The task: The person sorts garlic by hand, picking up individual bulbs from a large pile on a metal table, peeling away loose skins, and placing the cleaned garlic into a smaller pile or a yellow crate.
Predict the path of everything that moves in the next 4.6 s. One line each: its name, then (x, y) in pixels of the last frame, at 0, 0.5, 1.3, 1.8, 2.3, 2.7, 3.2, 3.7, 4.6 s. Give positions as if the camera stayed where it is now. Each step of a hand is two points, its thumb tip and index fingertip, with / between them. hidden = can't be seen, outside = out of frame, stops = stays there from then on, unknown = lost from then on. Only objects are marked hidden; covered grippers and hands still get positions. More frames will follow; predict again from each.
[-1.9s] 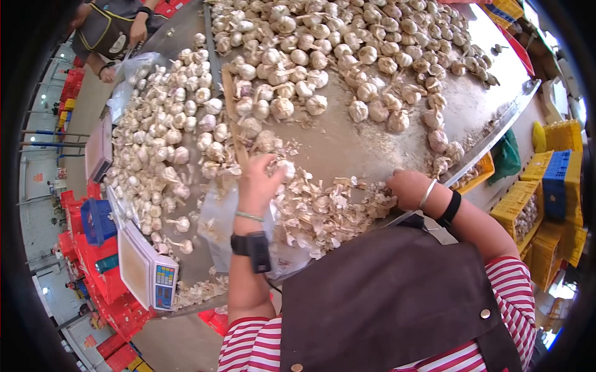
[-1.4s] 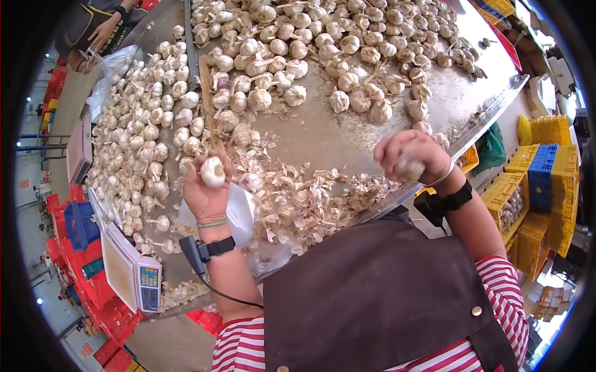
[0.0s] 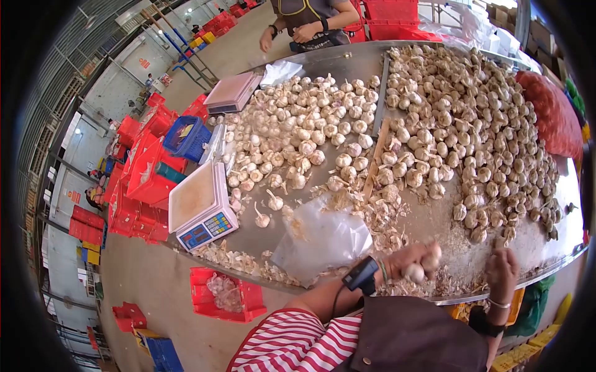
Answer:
white garlic bulb: (414, 272) (389, 266) hidden hidden hidden hidden hidden hidden hidden
garlic bulb: (431, 259) (407, 259) hidden hidden hidden hidden hidden hidden hidden
left hand: (434, 241)/(438, 258) (400, 242)/(409, 247) (426, 288)/(422, 284) (426, 284)/(422, 281) (424, 283)/(419, 283) (424, 284)/(418, 285) (450, 265)/(445, 253) (483, 224)/(482, 201) (463, 210)/(455, 191)
right hand: (501, 251)/(495, 253) (436, 264)/(447, 234) (525, 254)/(532, 238) (528, 162)/(537, 142) (522, 158)/(530, 140) (511, 194)/(518, 168) (547, 204)/(554, 190) (512, 217)/(515, 192) (532, 172)/(532, 162)

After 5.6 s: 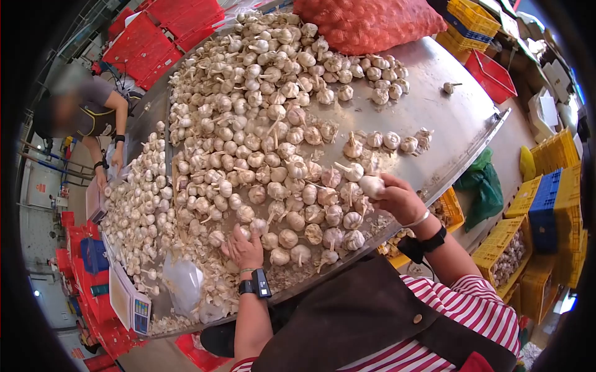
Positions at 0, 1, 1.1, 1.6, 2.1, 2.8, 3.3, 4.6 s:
garlic bulb: (243, 232) (246, 275) (261, 283) (273, 279) (280, 291) (161, 259) hidden hidden
garlic bulb: hidden hidden hidden (268, 262) (283, 271) (145, 255) hidden hidden
garlic bulb: hidden hidden hidden hidden (286, 189) (154, 241) hidden hidden
left hand: (255, 229)/(236, 225) (236, 274)/(237, 266) (248, 272)/(251, 267) (270, 263)/(266, 251) (263, 267)/(285, 255) (138, 253)/(144, 237) (291, 226)/(289, 215) (284, 243)/(282, 233)
right hand: (379, 191)/(368, 179) (350, 149)/(349, 143) (346, 142)/(348, 138) (303, 173)/(286, 165) (291, 204)/(276, 181) (335, 203)/(327, 187) (334, 178)/(324, 171) (325, 196)/(323, 184)

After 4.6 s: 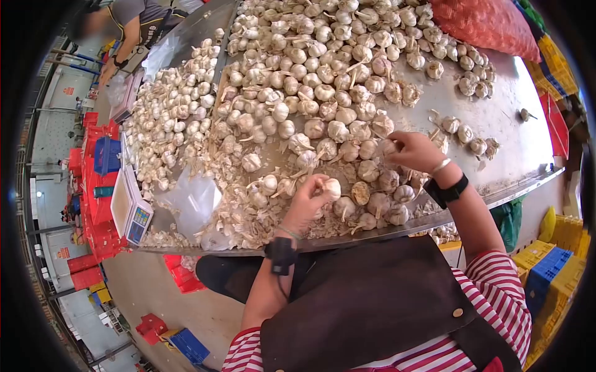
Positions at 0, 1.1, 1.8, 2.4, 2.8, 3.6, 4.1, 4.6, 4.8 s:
garlic bulb: (331, 189) (155, 162) hidden hidden hidden hidden hidden hidden hidden
white garlic bulb: hidden hidden hidden hidden (202, 129) (363, 213) (354, 208) (345, 211) (333, 207)
garlic bulb: hidden hidden hidden hidden hidden (394, 232) (468, 238) hidden hidden
left hand: (332, 192)/(331, 180) (140, 174)/(154, 161) (186, 140)/(182, 137) (183, 125)/(181, 119) (191, 131)/(198, 122) (355, 220)/(374, 197) (358, 208)/(358, 190) (344, 207)/(346, 198) (336, 192)/(342, 193)
right hand: (393, 159)/(392, 145) (363, 205)/(353, 197) (423, 222)/(429, 201) (419, 197)/(427, 186) (416, 203)/(424, 191) (391, 211)/(366, 210) (470, 244)/(465, 227) (436, 166)/(435, 153) (429, 165)/(427, 150)

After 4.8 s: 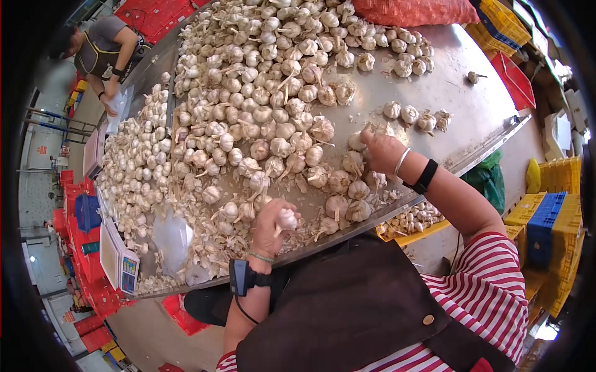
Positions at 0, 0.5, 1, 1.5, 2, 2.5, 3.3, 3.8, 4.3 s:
white garlic bulb: (287, 219) (286, 226) (285, 234) (296, 239) (297, 254) (139, 202) hidden hidden hidden
garlic bulb: (336, 206) (314, 207) (287, 207) (302, 214) (193, 205) (122, 195) hidden hidden hidden
garlic bulb: hidden hidden hidden (329, 189) (287, 235) hidden hidden hidden hidden
garlic bulb: hidden hidden hidden hidden hidden hidden (262, 200) (243, 207) (234, 243)
garlic bulb: (426, 122) (426, 122) (426, 122) (426, 122) (426, 122) (426, 122) (426, 122) (422, 114) (418, 106)
left hand: (286, 205)/(293, 204) (335, 215)/(343, 194) (264, 204)/(295, 192) (287, 210)/(305, 198) (269, 217)/(305, 214) (122, 210)/(136, 196) (267, 207)/(258, 192) (229, 202)/(240, 194) (220, 221)/(229, 225)
right hand: (375, 156)/(369, 141) (452, 187)/(456, 169) (388, 180)/(386, 166) (326, 190)/(323, 185) (284, 232)/(268, 205) (328, 184)/(321, 170) (430, 222)/(421, 206) (420, 121)/(417, 103) (419, 95)/(407, 96)

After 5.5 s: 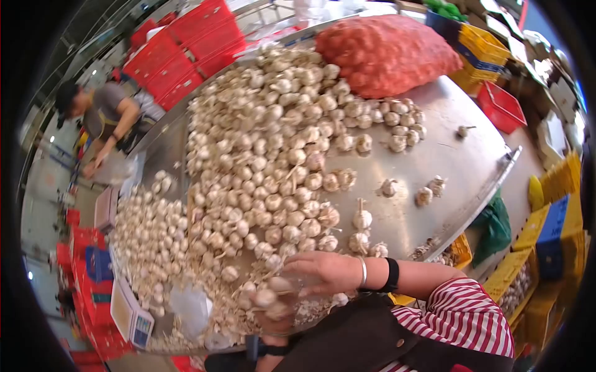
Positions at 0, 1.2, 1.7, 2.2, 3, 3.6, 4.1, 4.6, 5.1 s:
garlic bulb: hidden hidden hidden hidden hidden hidden hidden (292, 253) (290, 265)
left hand: (247, 292)/(269, 283) (262, 232)/(247, 218) (255, 230)/(245, 219) (251, 235)/(240, 223) (251, 235)/(239, 221) (251, 241)/(240, 229) (299, 281)/(280, 265) (235, 260)/(219, 251) (309, 282)/(298, 268)
right hand: (306, 293)/(287, 269) (430, 116)/(434, 112) (350, 142)/(351, 130) (322, 159)/(308, 149) (286, 123)/(299, 114) (280, 239)/(270, 209) (330, 284)/(310, 260) (375, 234)/(369, 221) (357, 229)/(351, 213)

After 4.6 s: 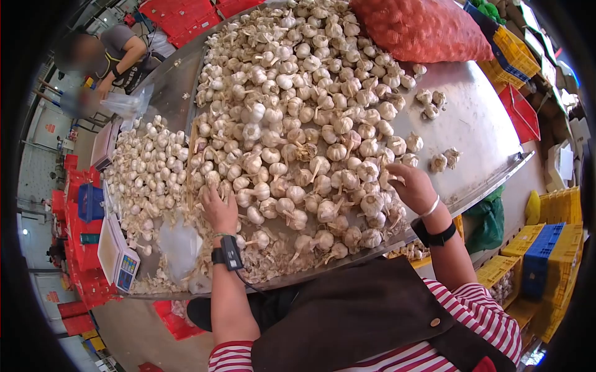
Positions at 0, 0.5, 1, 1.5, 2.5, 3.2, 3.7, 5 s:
garlic bulb: (295, 194) (291, 208) (287, 221) (296, 234) (181, 215) hidden hidden hidden
long-stemmed garlic bulb: hidden hidden hidden hidden (320, 166) (313, 129) hidden hidden
white garlic bulb: hidden hidden hidden hidden hidden (245, 127) (249, 105) (143, 174)
left hand: (234, 194)/(218, 184) (310, 228)/(301, 210) (277, 222)/(283, 210) (274, 223)/(299, 225) (158, 207)/(177, 193) (279, 219)/(269, 203) (253, 123)/(241, 110) (135, 172)/(141, 172)
right hand: (388, 186)/(385, 171) (371, 177)/(367, 159) (381, 201)/(374, 187) (373, 204)/(369, 191) (320, 177)/(315, 157) (317, 114)/(306, 121) (304, 118)/(301, 111) (306, 115)/(302, 109)

